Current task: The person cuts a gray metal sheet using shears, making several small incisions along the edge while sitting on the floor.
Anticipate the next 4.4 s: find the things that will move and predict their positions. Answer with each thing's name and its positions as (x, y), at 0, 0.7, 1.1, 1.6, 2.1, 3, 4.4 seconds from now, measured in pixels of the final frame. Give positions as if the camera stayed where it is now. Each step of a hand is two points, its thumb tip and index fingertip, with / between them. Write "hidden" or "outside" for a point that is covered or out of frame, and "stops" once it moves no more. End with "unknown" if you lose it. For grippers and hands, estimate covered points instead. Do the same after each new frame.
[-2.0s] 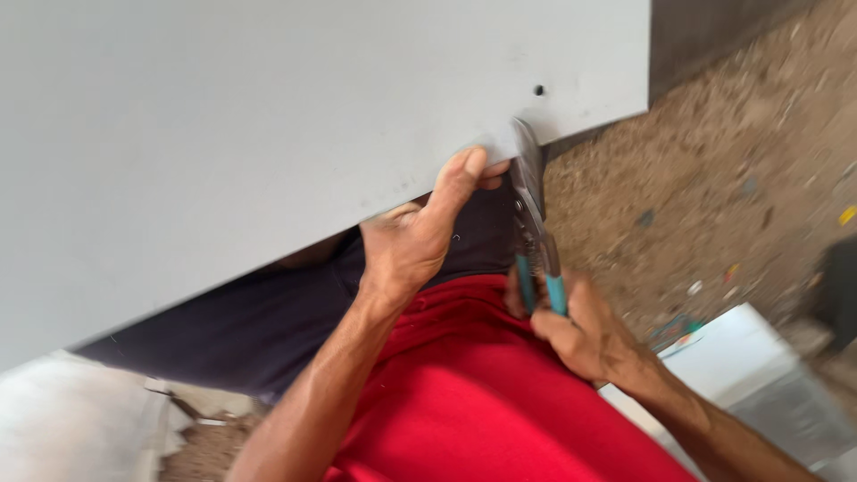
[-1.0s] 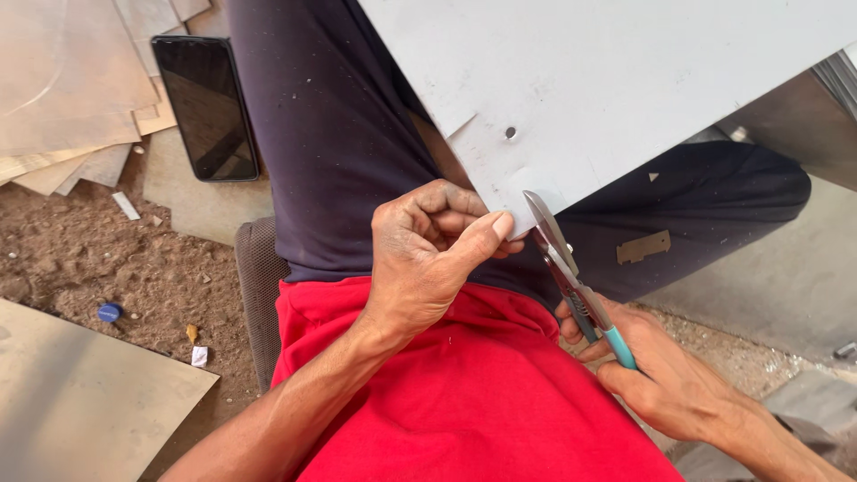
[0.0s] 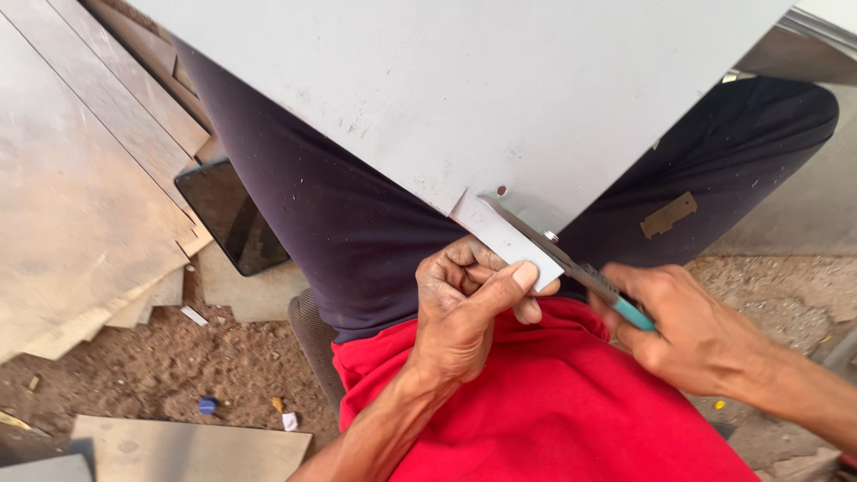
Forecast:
gray metal sheet: (469, 87) (511, 70) (492, 72) (378, 108) (394, 83) (654, 89) (502, 101)
metal shears with teal handles: (569, 265) (650, 296) (627, 233) (545, 170) (532, 158) (604, 295) (571, 230)
left hand: (522, 274)/(525, 272) (487, 233)/(461, 214) (540, 235)/(555, 234) (336, 247)/(327, 192) (292, 186)/(317, 196) (726, 214)/(723, 212) (521, 206)/(519, 188)
right hand: (605, 321)/(604, 318) (627, 351)/(618, 342) (622, 295)/(610, 289) (597, 256)/(553, 223) (613, 198)/(604, 192) (646, 341)/(631, 292) (622, 288)/(611, 275)

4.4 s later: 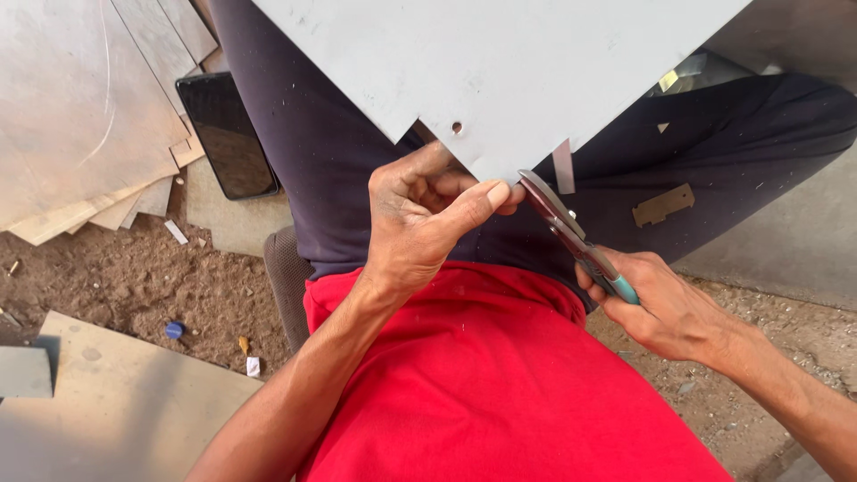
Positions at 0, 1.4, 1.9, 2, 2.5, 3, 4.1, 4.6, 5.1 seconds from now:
gray metal sheet: (495, 67) outside hidden hidden hidden hidden hidden hidden hidden
gray metal sheet: outside outside outside outside outside outside outside (846, 95) (729, 76)
metal shears with teal handles: (573, 236) (545, 278) stops
left hand: (498, 187)/(501, 168) (298, 84)/outside outside outside outside (481, 79)/(496, 77) (474, 112)/(467, 119) (718, 293)/(676, 294) (680, 217)/(763, 237)
right hand: (604, 301)/(596, 286) (610, 151)/(593, 139) outside unknown

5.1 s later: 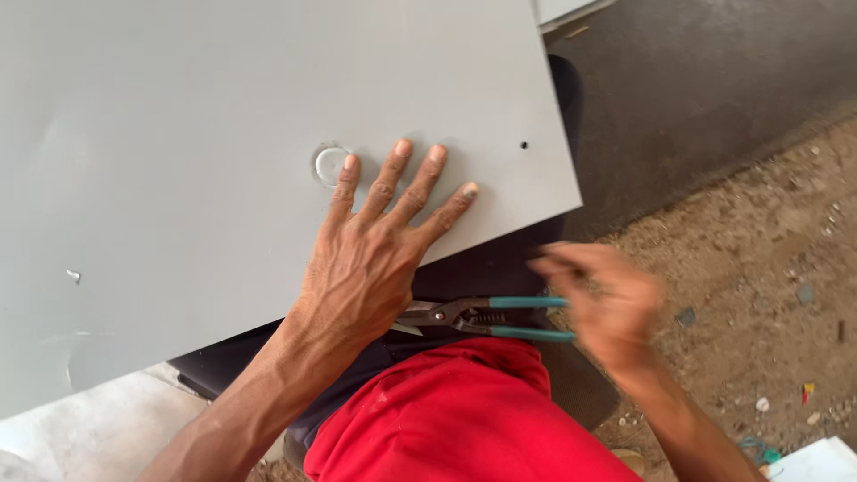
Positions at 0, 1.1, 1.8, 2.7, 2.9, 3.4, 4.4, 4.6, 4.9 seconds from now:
gray metal sheet: (268, 161) (292, 176) (280, 189) (252, 238) (257, 229) (287, 228) (194, 311) (181, 335) (188, 347)
metal shears with teal handles: (475, 317) (475, 317) (475, 317) (475, 317) (475, 317) (475, 317) (495, 295) (496, 255) (510, 239)
small brown metal template: hidden (594, 211) hidden hidden (497, 257) (491, 249) (480, 236) stops
left hand: (399, 243)/(475, 190) (413, 241)/(473, 184) (405, 244)/(466, 182) (412, 261)/(438, 251) (415, 240)/(425, 241) (432, 233)/(432, 268) (256, 374)/(247, 363) (268, 383)/(279, 360) (278, 381)/(278, 361)
right hand: (545, 258)/(549, 248) (599, 211)/(602, 186) (608, 199)/(617, 184) (491, 261)/(511, 238) (486, 265)/(500, 251) (480, 259)/(484, 261) (530, 344)/(532, 304) (526, 340)/(534, 316) (531, 359)/(517, 334)

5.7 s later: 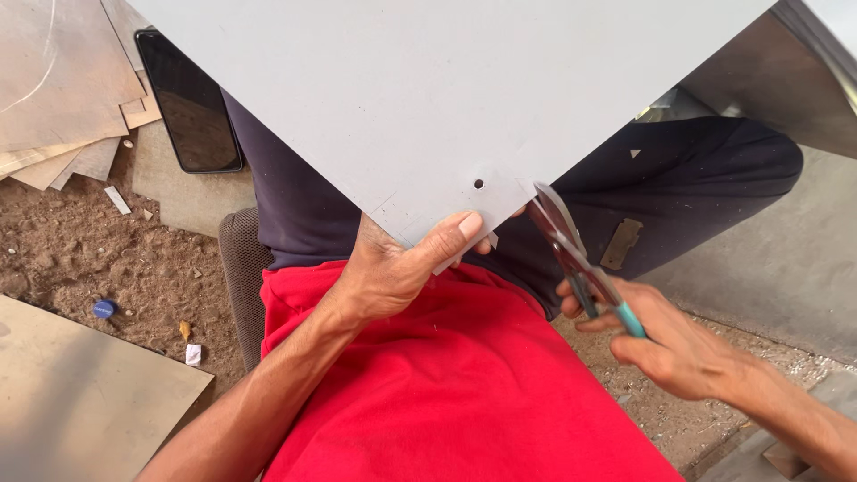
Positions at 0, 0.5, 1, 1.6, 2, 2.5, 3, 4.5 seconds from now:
gray metal sheet: (442, 94) (454, 101) (595, 71) (648, 92) (598, 74) (586, 47) (512, 45) (573, 13)
metal shears with teal handles: (578, 261) (581, 243) (655, 284) (603, 288) (608, 261) (639, 241) (629, 282) (616, 299)
left hand: (476, 220)/(484, 220) (488, 222)/(491, 215) (635, 217)/(626, 216) (691, 220)/(683, 215) (643, 215)/(636, 206) (641, 212)/(634, 215) (615, 194)/(616, 182) (578, 159)/(592, 128)
right hand: (622, 353)/(564, 286) (611, 312)/(605, 302) (624, 366)/(591, 330) (558, 345)/(554, 303) (559, 318)/(554, 293) (581, 295)/(568, 264) (597, 325)/(595, 316) (571, 353)/(565, 340)

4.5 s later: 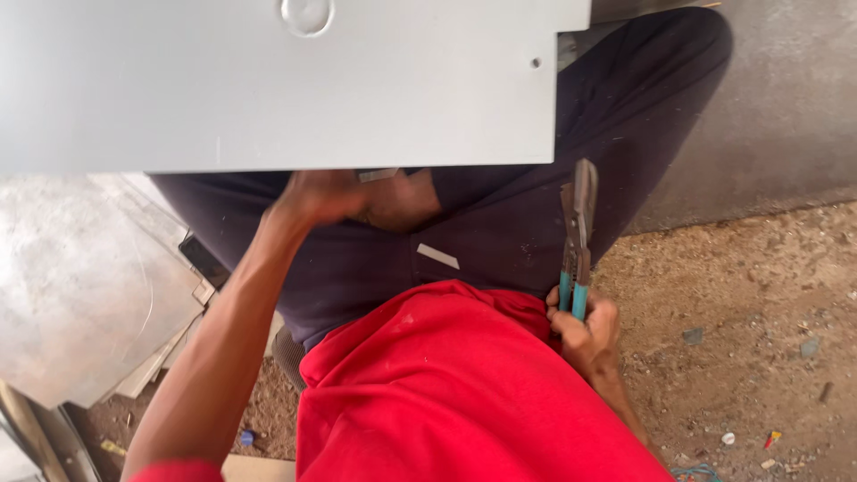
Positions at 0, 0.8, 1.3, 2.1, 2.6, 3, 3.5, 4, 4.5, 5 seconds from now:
gray metal sheet: (281, 83) (441, 32) (440, 39) (335, 88) (258, 148) (245, 162) (262, 153) (266, 112) (369, 86) (347, 107)
metal shears with teal handles: (577, 241) (593, 208) (592, 210) (573, 284) (447, 240) (453, 232) (447, 228) (537, 218) (550, 212) (553, 232)
left hand: (387, 159)/(383, 130) (607, 127)/(605, 118) (595, 144)/(592, 140) (423, 183)/(422, 174) (298, 244)/(277, 205) (286, 247)/(262, 206) (301, 259)/(298, 224) (349, 179)/(357, 169) (514, 137)/(521, 126) (312, 143)/(318, 132)
right hand: (560, 316)/(554, 306) (546, 292)/(528, 254) (553, 281)/(538, 261) (583, 326)/(560, 296) (488, 287)/(462, 262) (504, 269)/(494, 258) (496, 260)/(500, 251) (550, 307)/(526, 281) (534, 294)/(521, 274) (546, 311)/(524, 288)

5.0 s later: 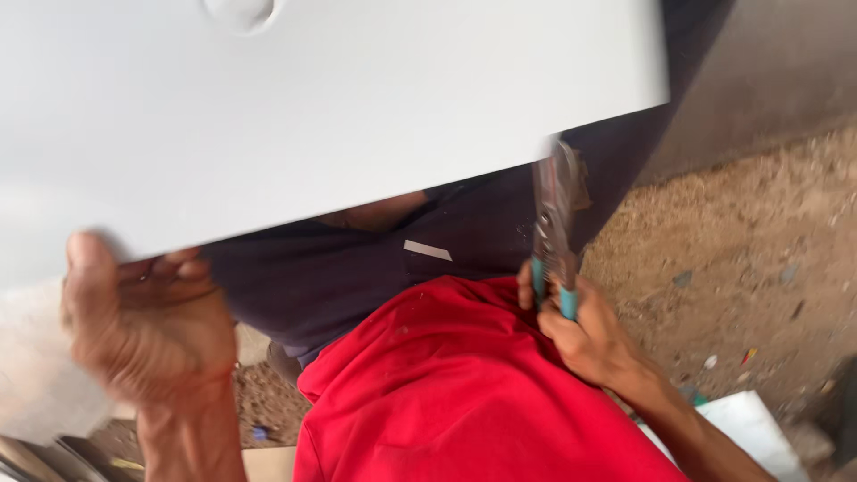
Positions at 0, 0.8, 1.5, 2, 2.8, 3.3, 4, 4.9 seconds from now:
gray metal sheet: (308, 107) (212, 126) (215, 91) (195, 99) (166, 99) (141, 195) (88, 256) (105, 210)
metal shears with teal handles: (556, 228) (515, 185) (501, 169) (573, 157) (559, 146) (493, 204) (360, 209) (377, 190)
left hand: (267, 160)/(273, 143) (266, 162)/(324, 158) (444, 103)/(469, 86) (451, 47)/(473, 83) (293, 278)/(243, 158) (174, 248)/(220, 243) (164, 262)/(187, 243) (299, 166)/(306, 143)
right hand: (552, 316)/(526, 289) (563, 272)/(551, 254) (456, 289)/(445, 260) (606, 247)/(612, 226) (541, 241)/(526, 227) (498, 270)/(474, 265) (414, 265)/(401, 242) (380, 298)/(380, 293)

